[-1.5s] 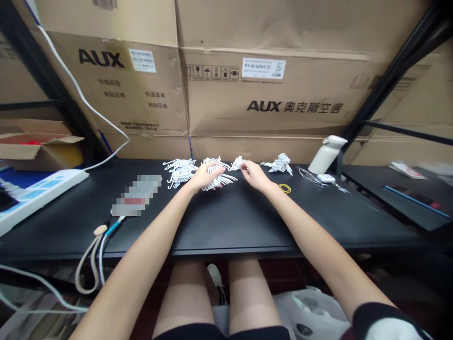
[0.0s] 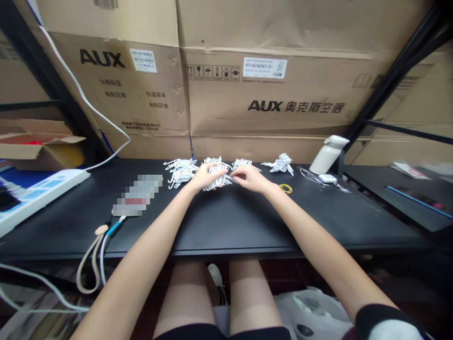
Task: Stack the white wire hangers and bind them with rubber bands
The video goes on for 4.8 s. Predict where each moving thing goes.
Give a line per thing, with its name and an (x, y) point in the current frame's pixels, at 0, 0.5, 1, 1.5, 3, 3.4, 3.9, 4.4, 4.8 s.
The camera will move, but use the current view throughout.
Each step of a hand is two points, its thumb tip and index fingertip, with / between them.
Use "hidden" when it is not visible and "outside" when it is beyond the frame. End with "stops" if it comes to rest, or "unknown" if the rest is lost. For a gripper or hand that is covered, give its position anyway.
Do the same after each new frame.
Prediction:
left hand: (228, 171)/(222, 168) (231, 169)/(228, 171) (232, 172)/(230, 171) (234, 178)/(233, 177) unknown
right hand: (234, 178)/(230, 181) (228, 176)/(231, 180) (228, 177)/(230, 181) (228, 184)/(229, 194) (227, 187)/(233, 197) (224, 189)/(230, 194) (227, 182)/(229, 192) (227, 184)/(229, 193) (225, 177)/(227, 192)

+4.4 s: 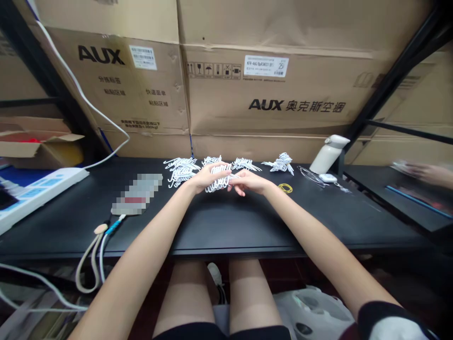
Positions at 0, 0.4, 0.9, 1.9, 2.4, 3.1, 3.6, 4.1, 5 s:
stack of white wire hangers: (219, 178) (219, 178) (220, 180) (217, 179) (217, 179) (217, 180) (208, 171) (206, 169) (213, 175)
single white wire hanger: hidden hidden hidden hidden hidden hidden (216, 177) (216, 177) (225, 180)
left hand: (232, 173)/(231, 169) (232, 172)/(231, 173) (234, 172)/(234, 174) (226, 167)/(227, 170) (226, 167)/(228, 170) (227, 169)/(227, 173) (211, 156)/(212, 160) (207, 157)/(207, 159) (217, 163)/(217, 165)
right hand: (227, 183)/(229, 192) (226, 176)/(227, 191) (225, 178)/(228, 192) (224, 178)/(226, 175) (224, 178)/(226, 175) (224, 179)/(225, 177) (229, 173)/(229, 166) (219, 192)/(218, 184) (229, 182)/(228, 184)

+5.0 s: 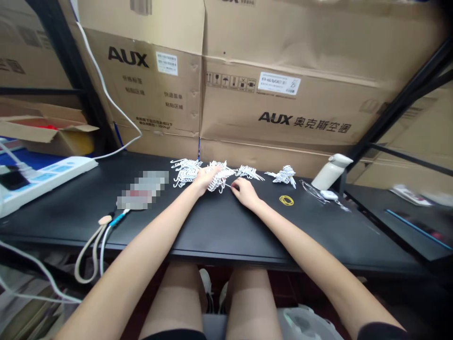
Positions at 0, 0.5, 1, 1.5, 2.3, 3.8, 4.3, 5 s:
stack of white wire hangers: (219, 179) (230, 189) (234, 189) (235, 190) stops
single white wire hanger: (229, 185) (254, 176) (250, 179) (248, 182) (245, 186) (244, 184) hidden hidden
left hand: (223, 168)/(223, 170) (240, 182)/(238, 181) (245, 182)/(243, 182) (246, 183)/(244, 180) (246, 182)/(243, 180) (245, 180)/(242, 178) (245, 181)/(243, 180) (249, 189)/(247, 185)
right hand: (233, 188)/(231, 189) (255, 181)/(256, 182) (257, 185)/(257, 186) (255, 187)/(255, 189) (252, 189)/(253, 192) (252, 186)/(250, 190) (249, 190)/(247, 193) (248, 190)/(248, 196)

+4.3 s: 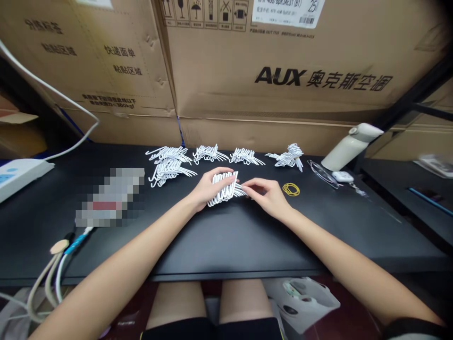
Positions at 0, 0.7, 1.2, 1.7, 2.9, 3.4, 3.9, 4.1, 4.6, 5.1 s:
stack of white wire hangers: (226, 188) (228, 192) (227, 191) (227, 194) (228, 191) (241, 204) (244, 207) (244, 207) (245, 205) (247, 208)
left hand: (237, 178)/(236, 173) (242, 189)/(241, 179) (241, 183)/(238, 176) (242, 184)/(238, 179) (243, 186)/(240, 174) (258, 205)/(258, 188) (261, 206)/(259, 192) (261, 204)/(258, 191) (261, 203)/(258, 187) (265, 206)/(260, 189)
right hand: (243, 190)/(241, 191) (240, 193)/(242, 196) (236, 201)/(240, 192) (239, 202)/(237, 191) (239, 202)/(241, 189) (245, 217)/(254, 212) (252, 213)/(255, 213) (252, 212)/(257, 212) (255, 211)/(258, 226) (260, 212)/(260, 227)

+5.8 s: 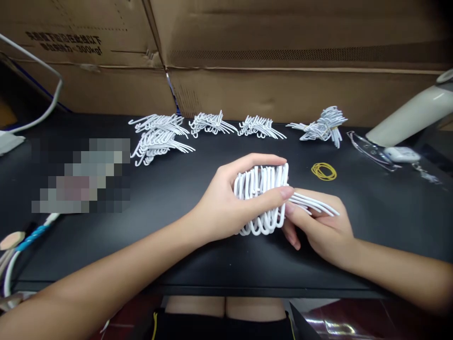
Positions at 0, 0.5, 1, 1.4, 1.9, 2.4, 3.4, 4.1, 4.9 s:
left hand: (298, 194)/(286, 168) (300, 198)/(288, 169) (298, 195)/(286, 168) (294, 195)/(284, 163) (294, 197)/(283, 163) (292, 197)/(282, 164) (290, 193)/(278, 173) (296, 202)/(281, 172) (296, 191)/(281, 170)
right hand: (282, 207)/(289, 232) (299, 193)/(291, 236) (294, 193)/(296, 206) (296, 182)/(292, 194) (289, 191)/(288, 196) (287, 193)/(286, 196) (282, 193)/(282, 202) (285, 191)/(286, 205) (275, 215)/(279, 195)

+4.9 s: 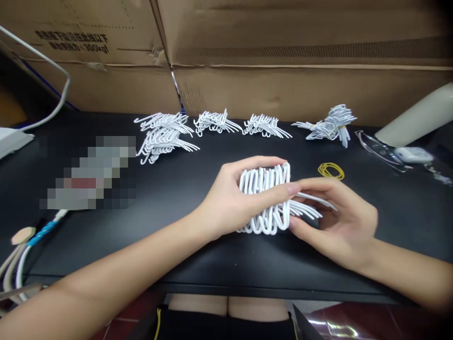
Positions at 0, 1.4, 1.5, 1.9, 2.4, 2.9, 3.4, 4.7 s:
stack of white wire hangers: (265, 198) (276, 201) (276, 203) (277, 202) (270, 204) (267, 204) stops
left hand: (307, 192)/(289, 169) (303, 204)/(304, 166) (303, 208)/(304, 165) (307, 208)/(302, 157) (300, 182)/(294, 171) (300, 182)/(296, 177) (297, 175)/(295, 167) (298, 172)/(292, 174)
right hand: (283, 215)/(288, 195) (296, 210)/(302, 192) (299, 209)/(305, 191) (294, 203)/(305, 186) (292, 205)/(293, 200) (289, 212)/(291, 201) (290, 214)/(289, 200) (289, 208)/(287, 202)

